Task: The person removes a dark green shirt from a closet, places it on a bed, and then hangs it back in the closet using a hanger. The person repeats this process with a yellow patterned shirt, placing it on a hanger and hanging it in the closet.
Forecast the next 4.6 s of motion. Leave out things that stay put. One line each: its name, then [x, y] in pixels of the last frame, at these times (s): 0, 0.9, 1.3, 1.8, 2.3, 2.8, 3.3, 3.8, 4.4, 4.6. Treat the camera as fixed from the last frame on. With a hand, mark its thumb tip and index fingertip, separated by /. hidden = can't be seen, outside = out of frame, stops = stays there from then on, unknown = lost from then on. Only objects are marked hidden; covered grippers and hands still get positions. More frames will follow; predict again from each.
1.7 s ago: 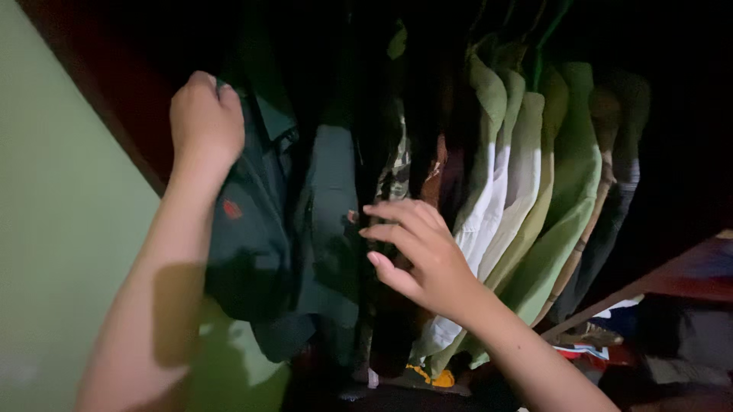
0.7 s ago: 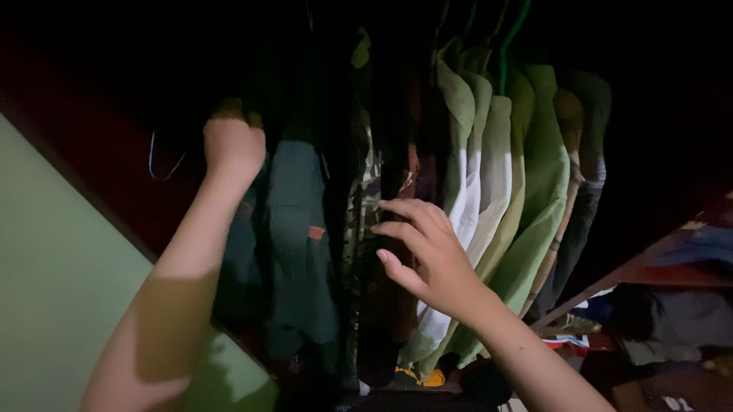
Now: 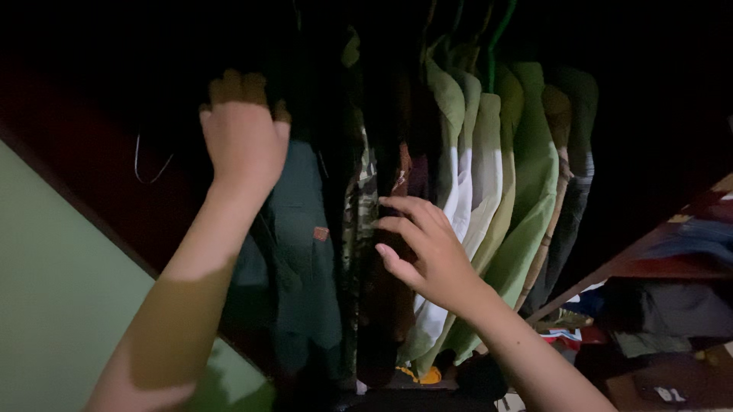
dark green shirt: [249, 263] [249, 216] stops
cream shirt: [486, 195] [486, 195] [486, 195] [486, 195] [486, 195] [486, 195] [486, 195] [556, 248] stops
light green shirt: [533, 200] [533, 200] [533, 200] [533, 200] [606, 264] [600, 263] [596, 261] [586, 252] [609, 268] [621, 270]
tan plaid shirt: [561, 183] [536, 275] [562, 237] [562, 237] [562, 237] [591, 234] [625, 250] [634, 250] [672, 260] [708, 265]
dark grey shirt: [580, 189] [580, 189] [599, 243] [606, 244] [621, 246] [615, 252] [607, 195] stops
left hand: [273, 122]/[258, 135] [365, 131]/[335, 151] [461, 138]/[458, 124] [605, 183]/[615, 145] [645, 170]/[597, 161] [632, 173]/[595, 176] [654, 170]/[623, 155] [561, 161]/[552, 146] [588, 172]/[578, 171] [593, 158]/[576, 162]
right hand: [380, 250]/[379, 223] [543, 154]/[547, 116] [605, 133]/[603, 118] [643, 158]/[643, 146] [633, 133]/[650, 140] [641, 145]/[657, 144] [667, 134]/[671, 135] [634, 160]/[655, 172] [634, 160]/[651, 174] [635, 149]/[665, 160]

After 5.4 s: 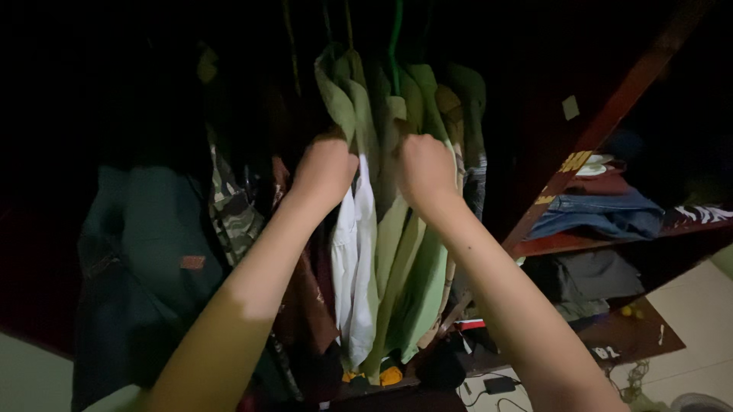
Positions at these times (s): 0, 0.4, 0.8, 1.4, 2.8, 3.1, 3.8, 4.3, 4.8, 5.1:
camouflage shirt: [235, 220] [235, 220] [235, 220] [235, 220] [212, 255] [210, 255] [200, 254] [211, 252] [220, 253] [228, 255]
brown patterned shirt: [309, 286] [309, 286] [309, 286] [267, 274] [276, 276] [272, 286] [294, 280] [310, 277] [288, 286] [279, 289]
dark maroon shirt: hidden hidden [313, 240] [306, 233] [294, 250] hidden hidden hidden hidden hidden
white shirt: [345, 229] [357, 234] [317, 241] [228, 216] stops
white shirt: [365, 229] [382, 234] [336, 206] stops
cream shirt: [391, 223] [399, 234] [380, 195] stops
left hand: [351, 157]/[342, 157] [376, 154]/[371, 155] [319, 146]/[311, 140] [257, 168]/[253, 179] [218, 134]/[199, 136] [190, 154]/[167, 160] [184, 163]/[174, 167] [204, 165]/[194, 190] [222, 160]/[218, 181] [248, 156]/[245, 170]
right hand: [401, 163]/[409, 163] [389, 144]/[404, 155] [337, 144]/[351, 137] [306, 182]/[306, 174] [254, 176]/[253, 159] [212, 179]/[210, 154] [270, 165]/[267, 157] [292, 160]/[292, 152] [256, 165]/[256, 148] [249, 158]/[250, 142]

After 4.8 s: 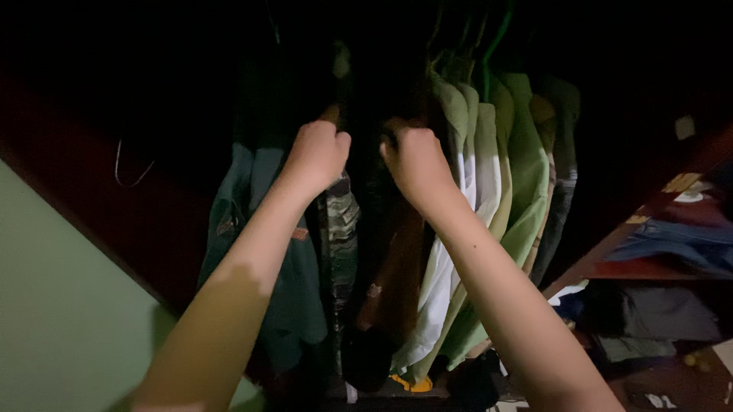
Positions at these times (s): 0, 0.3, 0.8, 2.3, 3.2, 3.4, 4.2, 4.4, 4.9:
dark green shirt: [226, 223] [226, 223] [226, 223] [231, 264] [259, 255] [258, 254] [278, 261] [278, 267] [298, 251]
dark green shirt: [293, 265] [293, 265] [293, 265] [274, 246] [307, 252] [302, 253] [302, 284] stops
camouflage shirt: [341, 220] [355, 222] [368, 223] [404, 205] stops
brown patterned shirt: [393, 263] [394, 263] [396, 265] [404, 203] stops
left hand: [341, 135]/[330, 154] [369, 134]/[359, 147] [380, 138]/[370, 149] [243, 159]/[226, 148] [262, 150]/[251, 146] [264, 150]/[254, 149] [306, 161]/[290, 143] [307, 173]/[285, 132] [300, 226]/[272, 173]
right hand: [383, 143]/[384, 126] [386, 135]/[388, 120] [394, 123]/[393, 112] [282, 173]/[288, 146] [329, 173]/[334, 140] [323, 172]/[326, 136] [312, 187]/[319, 156] [313, 195]/[318, 168] [320, 246]/[325, 195]

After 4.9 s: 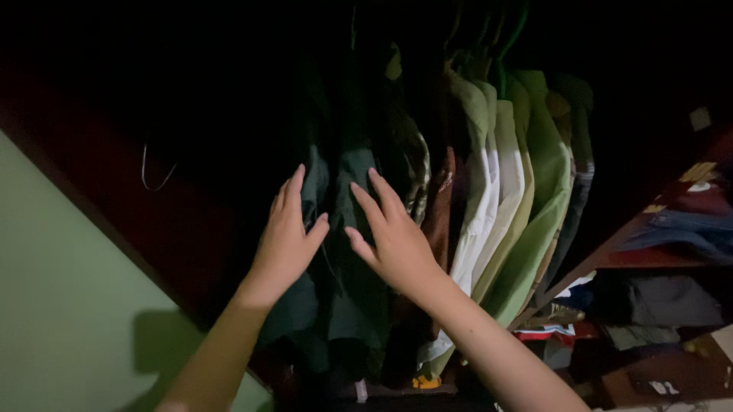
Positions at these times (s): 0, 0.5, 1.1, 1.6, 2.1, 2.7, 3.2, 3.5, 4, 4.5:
left hand: [326, 216]/[299, 165] [347, 271]/[331, 228] [398, 321]/[399, 299] [468, 377]/[467, 357] outside outside outside outside outside outside
right hand: [348, 234]/[354, 185] [377, 283]/[376, 243] [449, 326]/[452, 297] [521, 393]/[530, 360] outside outside outside outside outside outside

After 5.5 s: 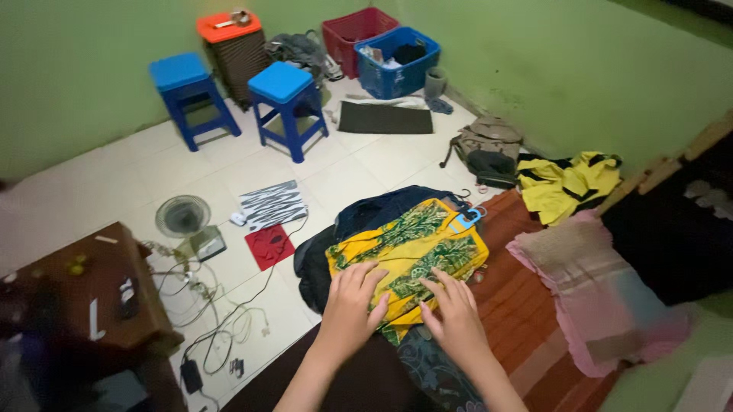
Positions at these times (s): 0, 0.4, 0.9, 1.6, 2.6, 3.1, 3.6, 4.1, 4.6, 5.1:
left hand: [386, 297]/[383, 272] [426, 293]/[427, 266] [463, 287]/[466, 263] [468, 248]/[472, 227] [460, 200]/[464, 180] [466, 180]/[468, 159] [464, 176]/[467, 159] [456, 169]/[460, 154] [441, 185]/[443, 175] [438, 192]/[441, 183]
right hand: [422, 307]/[425, 279] [462, 309]/[468, 282] [510, 307]/[518, 282] [507, 273]/[516, 252] [487, 217]/[495, 198] [501, 196]/[505, 177] [500, 188]/[504, 169] [489, 169]/[493, 153] [474, 183]/[476, 172] [471, 205]/[477, 190]

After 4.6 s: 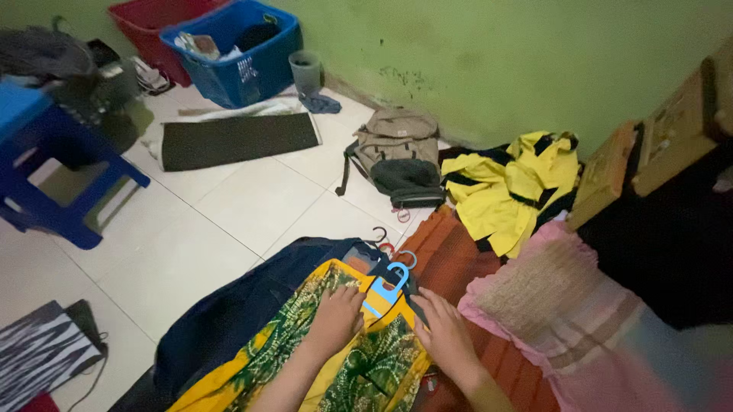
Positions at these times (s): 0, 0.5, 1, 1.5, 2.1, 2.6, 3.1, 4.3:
yellow patterned shirt with blue hanger: [334, 360] [334, 360] [353, 349] [357, 341] [349, 353] [335, 367] [329, 396] outside
left hand: [360, 318]/[362, 298] [364, 299]/[367, 282] [364, 310]/[368, 285] [361, 299]/[364, 284] [348, 289]/[351, 281] [331, 295]/[332, 289] [312, 315]/[313, 306] outside
right hand: [415, 321]/[416, 297] [418, 315]/[423, 287] [417, 329]/[434, 307] [413, 329]/[424, 325] [415, 337]/[423, 336] [411, 332]/[417, 332] [417, 363]/[425, 361] outside

